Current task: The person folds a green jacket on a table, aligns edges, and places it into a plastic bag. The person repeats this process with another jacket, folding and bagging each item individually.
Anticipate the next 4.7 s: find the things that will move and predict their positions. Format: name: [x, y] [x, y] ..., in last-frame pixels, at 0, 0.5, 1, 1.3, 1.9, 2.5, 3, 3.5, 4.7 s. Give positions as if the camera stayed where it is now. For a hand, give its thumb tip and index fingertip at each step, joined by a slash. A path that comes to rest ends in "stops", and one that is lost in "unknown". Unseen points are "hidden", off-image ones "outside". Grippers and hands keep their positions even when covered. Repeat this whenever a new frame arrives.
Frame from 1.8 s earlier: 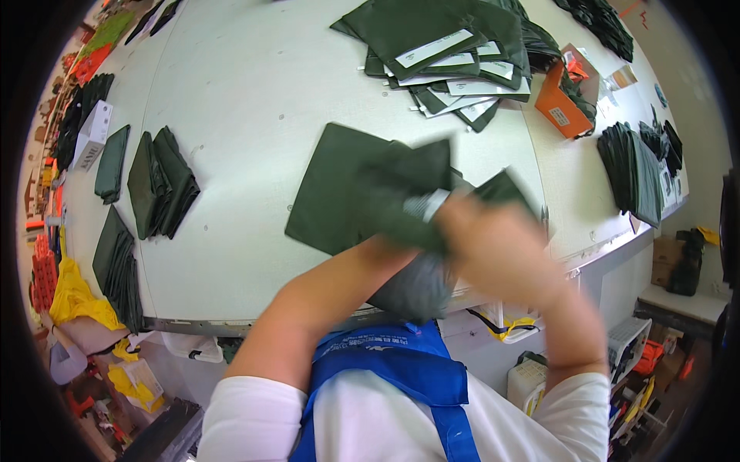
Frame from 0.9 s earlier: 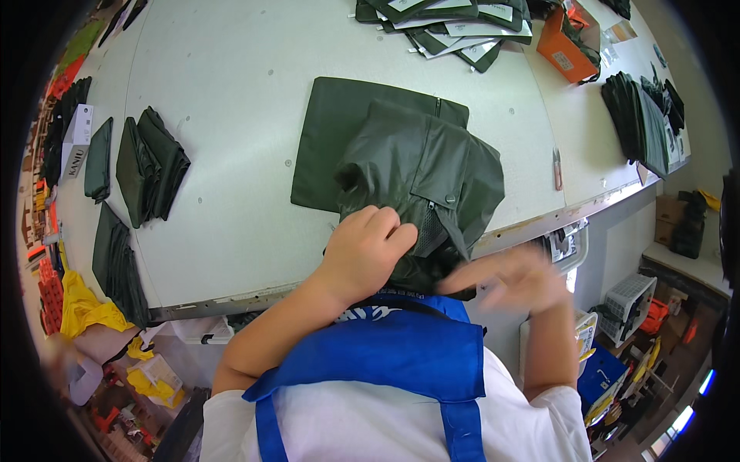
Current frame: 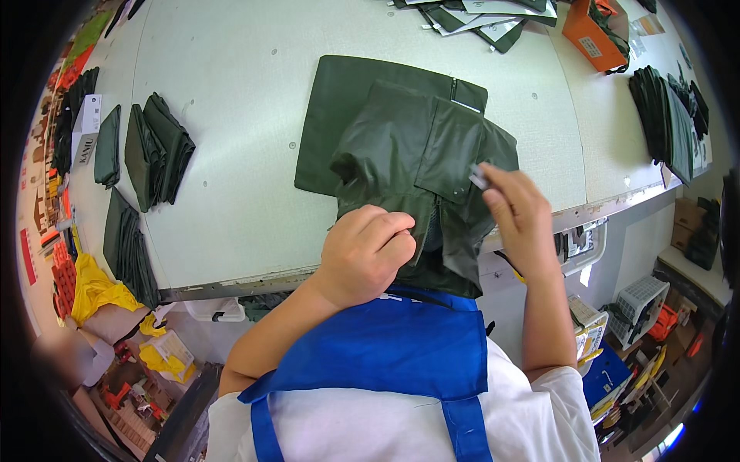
pink thread snips: [486, 185] [453, 209] [488, 194] [458, 215] [445, 212] [460, 205] [455, 176] [457, 218] [537, 170]
left hand: [398, 239]/[399, 242] [399, 244]/[401, 246] [396, 243]/[399, 243] [398, 216]/[380, 220] [391, 211]/[373, 216] [393, 216]/[377, 220] [397, 218]/[379, 221] [399, 217]/[382, 221] [360, 205]/[355, 179]
right hand: [496, 189]/[495, 171] [451, 215]/[459, 203] [476, 206]/[481, 189] [455, 224]/[464, 201] [441, 218]/[447, 198] [449, 210]/[456, 196] [437, 193]/[436, 189] [448, 224]/[457, 210] [429, 276]/[421, 251]

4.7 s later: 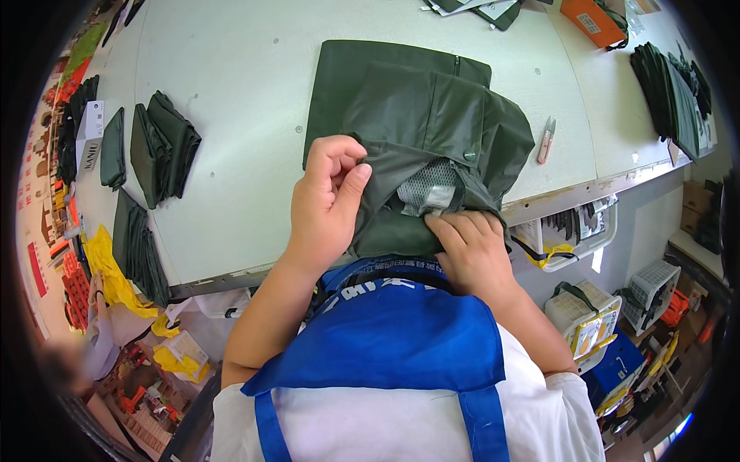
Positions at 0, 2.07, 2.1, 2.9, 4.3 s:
dark green jacket: [434, 156] [426, 179] [427, 177] [441, 186] [465, 140]
green zip bag with clear printed front: [347, 87] [347, 87] [347, 87] [347, 87] [341, 138]
left hand: [369, 176]/[363, 149] [382, 169]/[377, 154] [384, 170]/[380, 152] [445, 209]/[447, 200] [418, 193]/[412, 165]
right hand: [443, 251]/[433, 224] [468, 173]/[472, 170] [471, 174]/[474, 166] [432, 251]/[479, 178] [482, 168]/[500, 116]

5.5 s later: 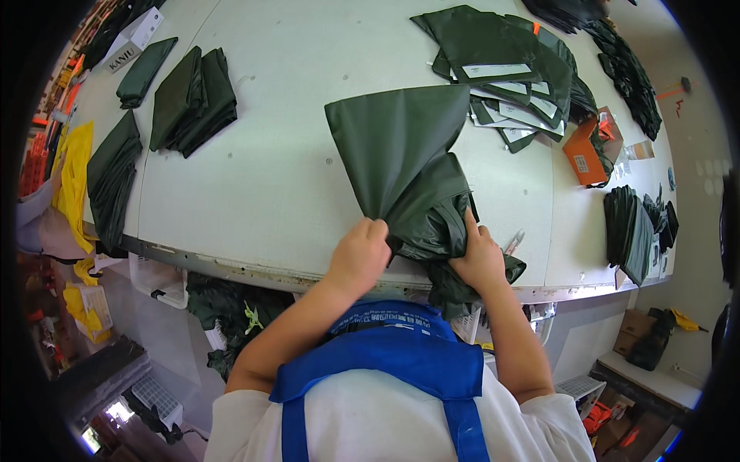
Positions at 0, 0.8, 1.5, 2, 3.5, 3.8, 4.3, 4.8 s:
dark green jacket: [437, 225] [439, 256] [447, 244] [437, 249] [409, 261] [394, 267] [395, 273] [380, 270]
green zip bag with clear printed front: [393, 144] [441, 141] [482, 139] [477, 148] [376, 194] [371, 186] [367, 176] [353, 167]
left hand: [382, 242]/[385, 235] [415, 255]/[395, 179] [404, 223]/[401, 168] [400, 206]/[405, 164] [392, 278]/[396, 267] [370, 252]/[344, 221] [383, 259]/[377, 228] [365, 255]/[361, 233]
right hand: [454, 260]/[469, 206] [450, 207]/[457, 179] [469, 188]/[467, 170] [464, 197]/[462, 180] [413, 213]/[411, 186] [395, 212]/[395, 186] [382, 211]/[388, 180] [343, 207]/[347, 173]

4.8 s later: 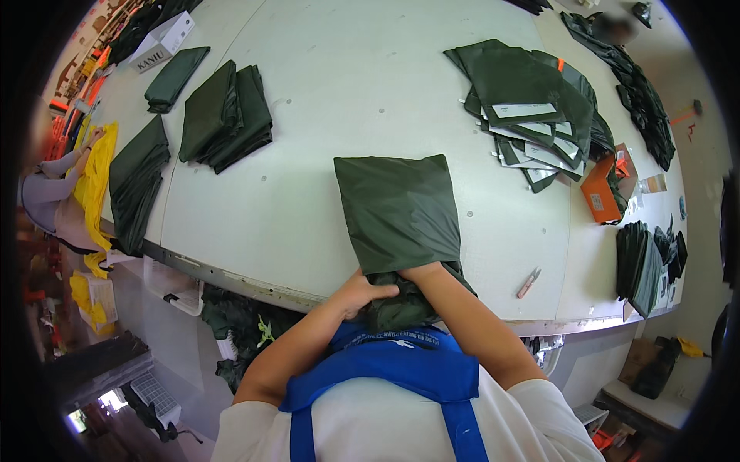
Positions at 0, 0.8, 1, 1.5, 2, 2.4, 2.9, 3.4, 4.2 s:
dark green jacket: [407, 303] [408, 303] [408, 321] [387, 241] [383, 260] [408, 281] stops
green zip bag with clear printed front: [400, 214] [394, 226] [404, 251] [434, 238] [423, 280] [443, 293] [444, 293] [443, 292] [448, 297]
left hand: [393, 287]/[390, 266] [374, 270]/[364, 252] [376, 301]/[362, 275] [354, 220]/[363, 210] [373, 229]/[382, 239] [404, 264]/[406, 254] [415, 268]/[414, 269] [396, 274]/[392, 272] [399, 234]/[392, 231]
right hand: [376, 242]/[382, 208] [436, 243]/[446, 243] [431, 285]/[444, 278] [420, 303]/[413, 298] [401, 238]/[399, 208] [435, 278]/[414, 221] [429, 275]/[416, 233] [424, 268]/[416, 234] [431, 253]/[430, 232]

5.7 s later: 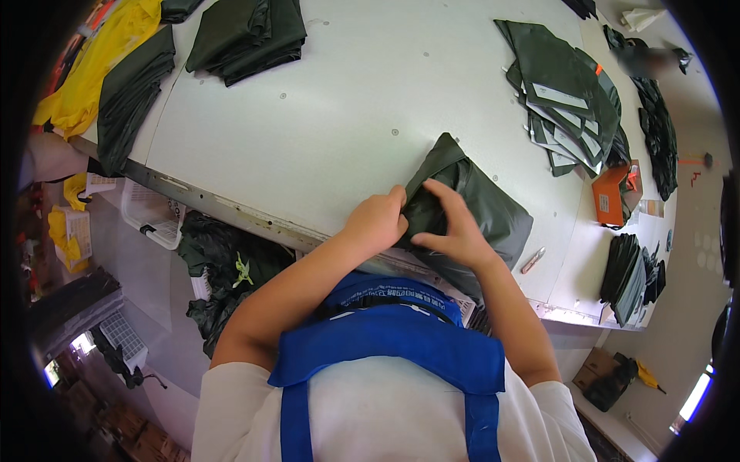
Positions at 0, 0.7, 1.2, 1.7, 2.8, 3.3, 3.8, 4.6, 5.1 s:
dark green jacket: [425, 217] [435, 193] hidden hidden hidden hidden hidden hidden hidden
left hand: [398, 215]/[395, 206] [416, 188]/[415, 165] [438, 196]/[434, 195] [438, 197]/[433, 191] [435, 189]/[430, 184] [396, 263]/[413, 233] [430, 185]/[426, 172] [429, 190]/[427, 184] [436, 203]/[431, 200]
right hand: [421, 234]/[430, 198] [453, 194]/[455, 175] [423, 206]/[429, 181] [434, 207]/[447, 182] [417, 248]/[419, 240] [423, 219]/[427, 213] [458, 182]/[476, 164] [412, 245]/[423, 229] [430, 225]/[435, 224]

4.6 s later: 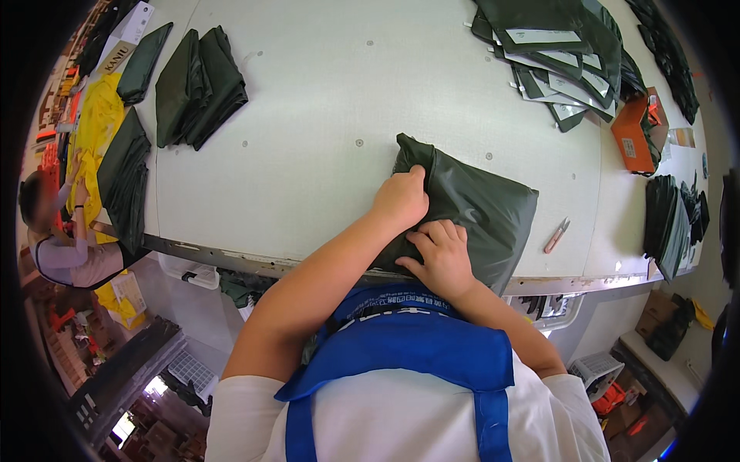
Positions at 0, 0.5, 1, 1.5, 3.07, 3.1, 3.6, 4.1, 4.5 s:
green zip bag with clear printed front: [460, 214] [460, 209] [449, 205] [450, 221] [552, 287] [557, 280] hidden hidden hidden
left hand: [418, 191]/[414, 184] [416, 213]/[410, 212] [408, 245]/[401, 242] [405, 265]/[395, 265] [480, 359]/[481, 341] [479, 359]/[480, 340] [397, 339]/[395, 324] [347, 332]/[337, 326] [333, 349]/[326, 346]
right hand: [406, 259]/[413, 241] [414, 238]/[419, 237] [408, 237]/[414, 234] [430, 162]/[435, 155] [550, 304]/[546, 306] [551, 298]/[550, 303] [474, 311]/[480, 304] [441, 323]/[445, 315] [429, 307]/[433, 301]

